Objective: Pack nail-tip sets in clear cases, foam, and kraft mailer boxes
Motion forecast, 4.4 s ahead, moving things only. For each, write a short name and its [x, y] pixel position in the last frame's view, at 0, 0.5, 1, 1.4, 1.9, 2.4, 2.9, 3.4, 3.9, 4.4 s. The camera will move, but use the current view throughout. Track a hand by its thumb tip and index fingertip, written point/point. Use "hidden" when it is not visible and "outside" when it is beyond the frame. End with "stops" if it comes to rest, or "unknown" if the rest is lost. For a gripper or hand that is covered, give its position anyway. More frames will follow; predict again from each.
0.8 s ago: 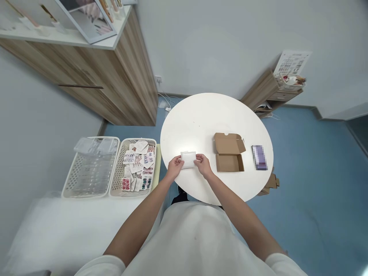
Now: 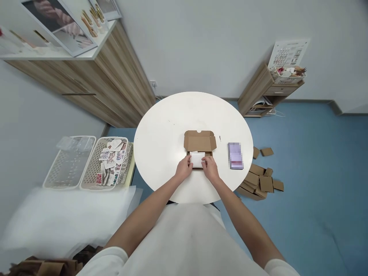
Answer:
brown kraft mailer box: [200, 151] [200, 151] [200, 151] [197, 154] [197, 155] [197, 155] [192, 166] [190, 168] [190, 170] [186, 170]
left hand: [192, 164]/[192, 157] [194, 168]/[196, 162] [190, 165]/[189, 156] [186, 167]/[186, 161] [177, 140]/[184, 146] [174, 145]/[185, 146] [181, 164]/[182, 159] [186, 183]/[183, 171] [178, 186]/[176, 170] [172, 175]/[174, 165]
right hand: [204, 163]/[201, 161] [203, 167]/[201, 161] [209, 164]/[209, 156] [208, 167]/[208, 164] [220, 141]/[213, 147] [219, 143]/[208, 152] [210, 163]/[204, 159] [194, 183]/[199, 172] [196, 185]/[205, 172] [197, 181]/[201, 167]

